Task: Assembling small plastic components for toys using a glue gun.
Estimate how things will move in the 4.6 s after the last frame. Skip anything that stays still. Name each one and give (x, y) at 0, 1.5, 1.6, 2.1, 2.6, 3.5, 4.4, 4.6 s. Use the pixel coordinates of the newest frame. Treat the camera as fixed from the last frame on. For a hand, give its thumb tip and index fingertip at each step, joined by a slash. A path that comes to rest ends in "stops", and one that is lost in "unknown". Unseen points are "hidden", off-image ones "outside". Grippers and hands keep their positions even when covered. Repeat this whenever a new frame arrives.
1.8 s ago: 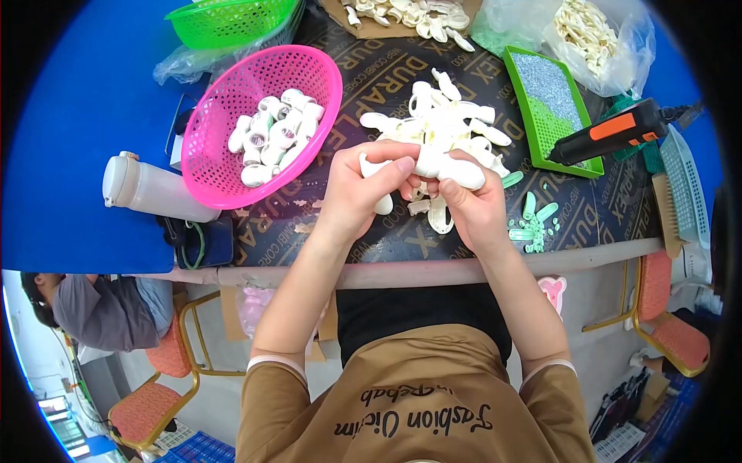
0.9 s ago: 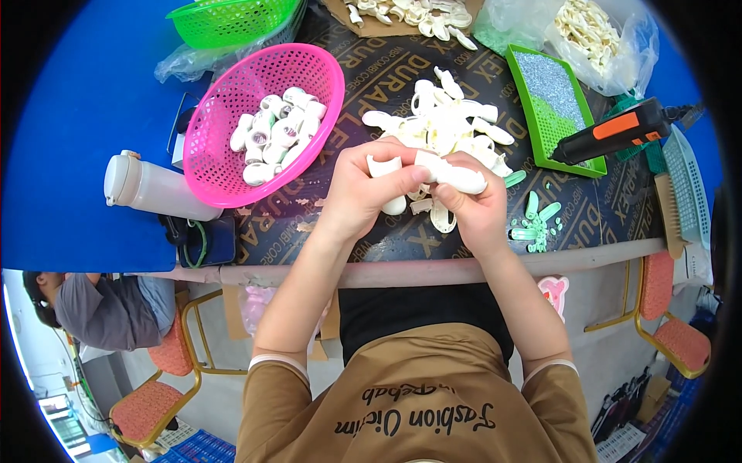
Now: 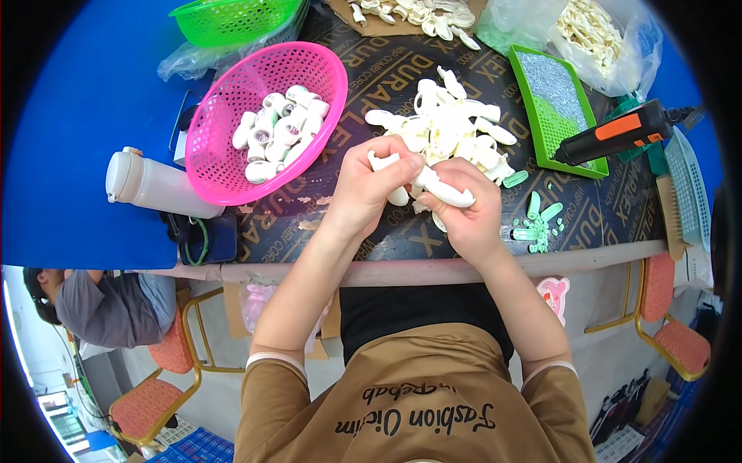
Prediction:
white plastic toy shoe shell: (443, 188) (461, 171) (459, 171) (439, 183) (452, 165) (441, 176) (449, 174) (448, 175)
white plastic shoe half: (388, 175) (397, 181) (400, 177) (383, 175) (380, 186) (387, 179) (384, 189) (384, 189)
left hand: (415, 159)/(414, 168) (432, 179)/(438, 154) (437, 180)/(439, 150) (420, 158)/(419, 161) (409, 154)/(428, 143) (419, 160)/(424, 150) (402, 154)/(422, 158) (401, 159)/(420, 154)
right hand: (416, 198)/(425, 183) (448, 185)/(443, 167) (444, 185)/(441, 168) (419, 200)/(421, 186) (458, 174)/(431, 164) (422, 196)/(422, 181) (447, 190)/(431, 177) (439, 194)/(429, 179)

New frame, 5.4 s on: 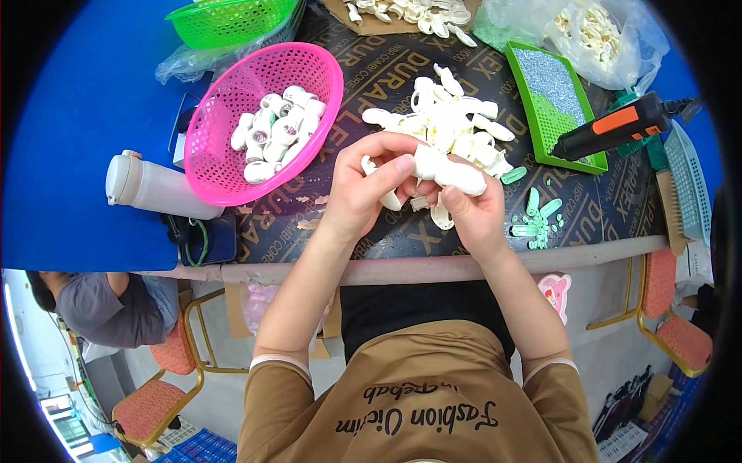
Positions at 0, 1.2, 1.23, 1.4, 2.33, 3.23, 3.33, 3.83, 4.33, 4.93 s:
white plastic toy shoe shell: (449, 171) (458, 152) (459, 148) (462, 134) hidden hidden hidden hidden hidden hidden
pile of white plastic shells: (446, 125) (446, 125) (446, 125) (446, 125) (430, 128) (430, 81) (426, 56) outside hidden hidden
left hand: (404, 164)/(418, 149) (422, 152)/(423, 130) (423, 153)/(427, 131) (421, 164)/(434, 138) (436, 196)/(425, 116) (448, 115)/(411, 55) (444, 88)/(407, 28) outside outside (436, 168)/(438, 138)
right hand: (441, 189)/(428, 169) (443, 163)/(437, 154) (443, 162)/(440, 150) (449, 161)/(457, 137) (445, 181)/(434, 106) (422, 83)/(424, 61) (418, 54)/(418, 34) outside outside (468, 80)/(468, 56)

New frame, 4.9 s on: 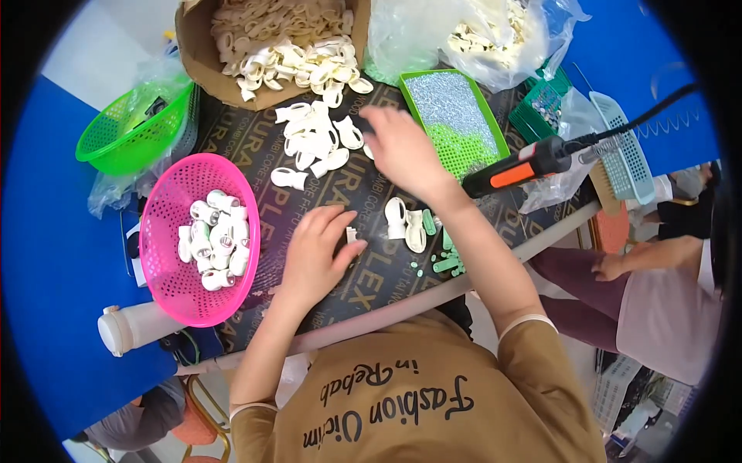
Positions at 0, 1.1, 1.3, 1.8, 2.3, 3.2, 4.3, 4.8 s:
small white plastic connector: (351, 235) (330, 219) (331, 223) (327, 221) (340, 226) (329, 225) (331, 232) (339, 229)
handful of white plastic shells: (313, 137) (313, 137) (313, 141) (316, 97) hidden hidden hidden hidden
few white plastic shells: hidden hidden hidden (299, 114) (300, 112) (266, 55) hidden hidden
left hand: (358, 242)/(353, 216) (326, 220)/(338, 195) (332, 224)/(341, 205) (330, 220)/(339, 207) (343, 232)/(346, 218) (338, 228)/(341, 214) (342, 235)/(345, 219) (341, 234)/(346, 218)
right hand: (371, 139)/(368, 112) (354, 117)/(345, 101) (325, 152)/(321, 113) (317, 107)/(322, 82) (289, 119)/(292, 95) (282, 43)/(301, 30) outside (232, 167)/(211, 153)

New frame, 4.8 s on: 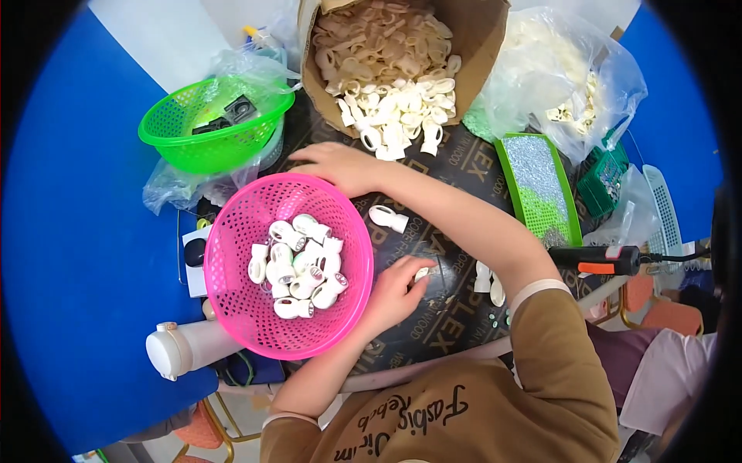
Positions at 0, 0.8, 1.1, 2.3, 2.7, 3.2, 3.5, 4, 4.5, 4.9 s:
white plastic shoe half: (388, 218) (386, 217) (374, 210) hidden hidden hidden hidden hidden hidden hidden
cardboard box of white shells: (397, 58) (397, 58) (397, 58) (397, 58) (397, 58) (402, 55) (402, 51) (397, 41) stops
left hand: (425, 278)/(432, 263) (401, 245)/(398, 219) (394, 224)/(392, 214) (375, 168)/(366, 168) (390, 169)/(378, 165) (383, 169)/(368, 161) (390, 158)/(371, 163) (385, 136)/(387, 124) (385, 89)/(388, 82) (374, 29)/(378, 31)
right hand: (316, 192)/(293, 172) (433, 175)/(437, 135) (435, 207)/(430, 188) (445, 137)/(450, 134) (445, 145)/(451, 137) (443, 142)/(450, 137) (463, 120)/(469, 114) (415, 107)/(423, 107) (401, 72)/(397, 84) (407, 51)/(403, 52)

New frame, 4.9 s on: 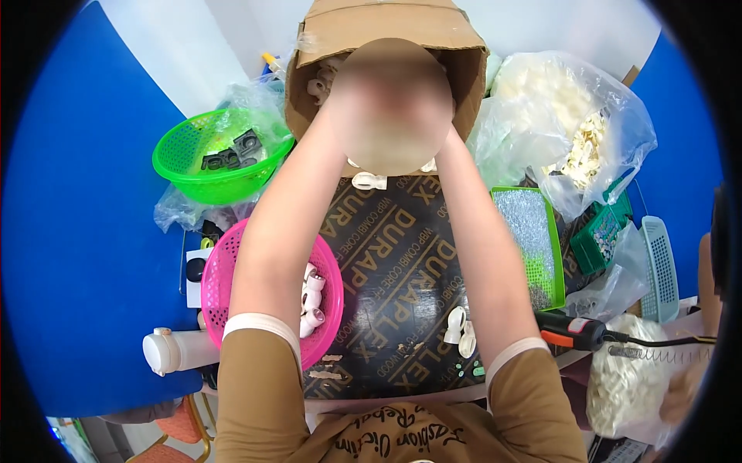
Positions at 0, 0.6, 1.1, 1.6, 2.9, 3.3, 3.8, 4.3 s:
cardboard box of white shells: (386, 83) (386, 83) (386, 83) (392, 92) (376, 123) stops
left hand: (380, 74)/(384, 75) (383, 100)/(383, 91) (368, 152)/(376, 124) (402, 289)/(431, 271) (398, 293)/(411, 290) stops
right hand: (410, 97)/(407, 98) (394, 205)/(395, 185) (390, 171)/(386, 152) (380, 192)/(367, 173) (434, 187)/(433, 169) (417, 116)/(411, 108) (402, 152)/(403, 138) (501, 366)/(497, 352)

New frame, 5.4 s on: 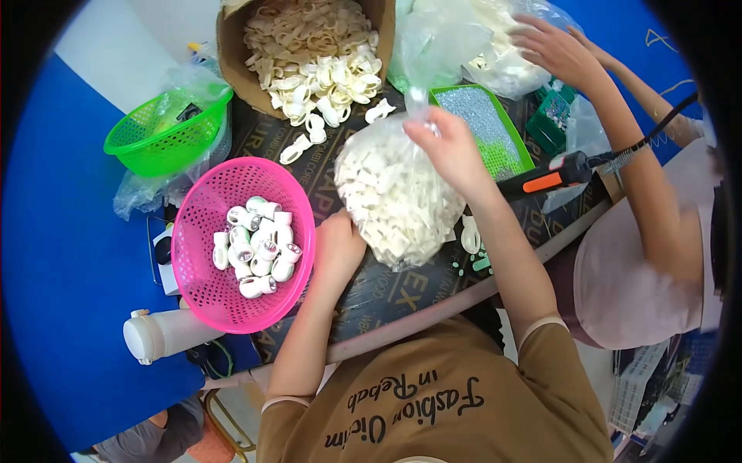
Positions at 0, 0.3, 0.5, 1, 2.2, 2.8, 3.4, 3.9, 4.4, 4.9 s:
clear knotted bag of small white parts: (398, 191) (370, 134) (339, 127) (337, 138) (337, 138) (337, 138) (337, 138) (359, 137) (358, 140) (363, 142)
pink basket of toy shoes: (243, 245) (243, 245) (243, 245) (243, 245) (244, 248) (273, 228) (241, 238) stops
left hand: (355, 221)/(351, 217) (339, 200)/(332, 190) (369, 212)/(349, 185) (392, 223)/(391, 207) (302, 304)/(285, 291) (295, 318)/(297, 318) (280, 300)/(268, 274) (344, 128)/(334, 128) (352, 130)/(347, 123) (355, 128)/(352, 125)
right hand: (403, 128)/(404, 123) (381, 62)/(377, 63) (379, 94)/(374, 80) (419, 170)/(413, 160) (384, 139)/(375, 113) (426, 201)/(416, 188) (411, 163)/(406, 154) (367, 100)/(365, 83) (378, 110)/(366, 99) (376, 133)/(366, 124)

